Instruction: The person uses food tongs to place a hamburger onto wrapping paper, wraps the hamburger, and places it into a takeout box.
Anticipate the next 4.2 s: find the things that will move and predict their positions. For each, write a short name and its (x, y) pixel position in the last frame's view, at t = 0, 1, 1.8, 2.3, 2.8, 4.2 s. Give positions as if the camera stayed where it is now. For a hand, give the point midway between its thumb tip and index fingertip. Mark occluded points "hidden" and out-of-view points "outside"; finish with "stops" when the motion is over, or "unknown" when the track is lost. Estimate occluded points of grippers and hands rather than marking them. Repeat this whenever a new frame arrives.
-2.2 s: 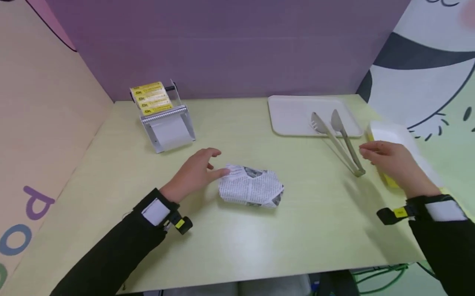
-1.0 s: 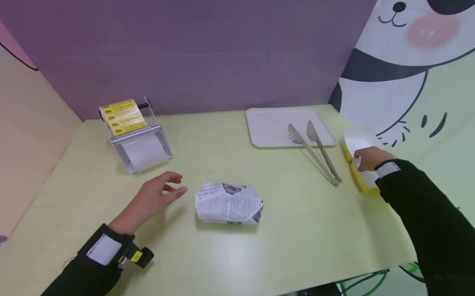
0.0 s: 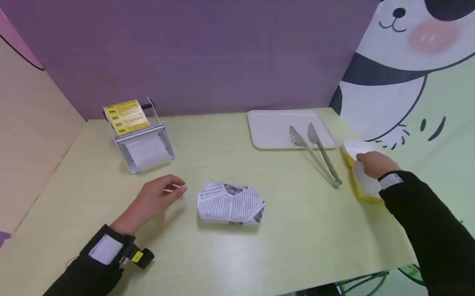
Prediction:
hamburger wrapped in newsprint paper: (231, 205) (235, 204) (176, 192) (178, 193) (180, 195) (182, 200)
yellow and white takeout box: (367, 170) (313, 177) (243, 195) (226, 197) stops
left hand: (187, 187) (231, 202) (173, 193) (170, 193) (172, 196) (184, 202)
right hand: (362, 164) (311, 167) (242, 192) (230, 193) (200, 193) (195, 200)

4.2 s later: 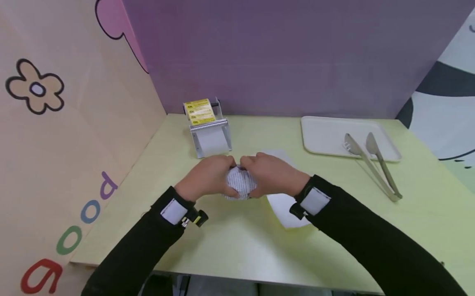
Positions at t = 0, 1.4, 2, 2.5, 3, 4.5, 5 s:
hamburger wrapped in newsprint paper: (240, 182) (278, 194) stops
yellow and white takeout box: (284, 193) (284, 193) (284, 193) (284, 193) (284, 193) (284, 193) (279, 175)
left hand: (239, 185) (277, 194) (264, 190) (267, 195) (265, 198) (261, 184) (265, 180)
right hand: (249, 184) (285, 197) (304, 205) (304, 205) (304, 208) (302, 197) (299, 183)

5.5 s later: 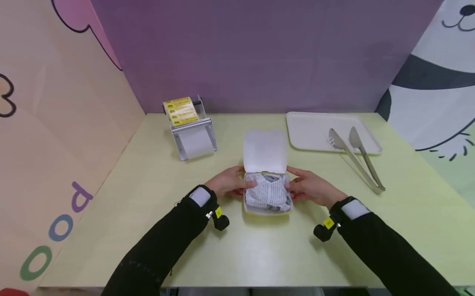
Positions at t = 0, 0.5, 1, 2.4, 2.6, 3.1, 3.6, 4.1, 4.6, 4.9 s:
hamburger wrapped in newsprint paper: (266, 192) (265, 189) (264, 193) (264, 199) (264, 199) (264, 202) (263, 199) (259, 198) hidden hidden
yellow and white takeout box: (266, 173) (267, 178) (266, 183) (266, 185) (264, 185) (266, 186) (263, 184) (259, 181) (262, 183) (262, 184)
left hand: (253, 177) (251, 180) (247, 181) (246, 190) (249, 189) (245, 177) (243, 178) (241, 178) (242, 178) (242, 184)
right hand: (287, 176) (284, 173) (287, 174) (285, 181) (284, 182) (283, 181) (284, 180) (282, 175) (282, 181) (280, 187)

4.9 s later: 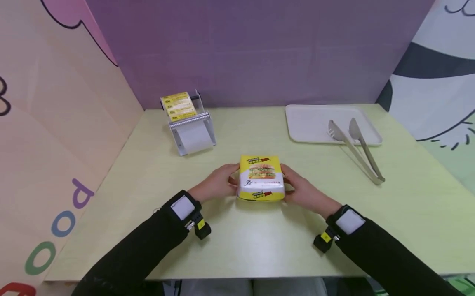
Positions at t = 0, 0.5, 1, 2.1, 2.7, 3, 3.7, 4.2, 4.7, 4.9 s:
yellow and white takeout box: (260, 178) (261, 177) (266, 170) (261, 167) stops
left hand: (241, 179) (242, 180) (250, 172) (247, 157) stops
right hand: (279, 181) (279, 184) (284, 177) (282, 169) (278, 155) (278, 157) (278, 158) (277, 159) (276, 156) (277, 155)

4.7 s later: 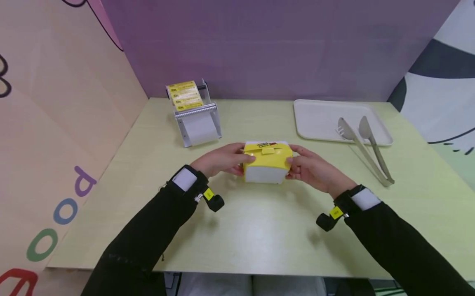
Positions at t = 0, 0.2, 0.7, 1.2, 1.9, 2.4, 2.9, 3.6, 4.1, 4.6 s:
right hand: (285, 153) (285, 152) (285, 151) (287, 154) (267, 147) (268, 150) (269, 160) (270, 162) (287, 148) unknown

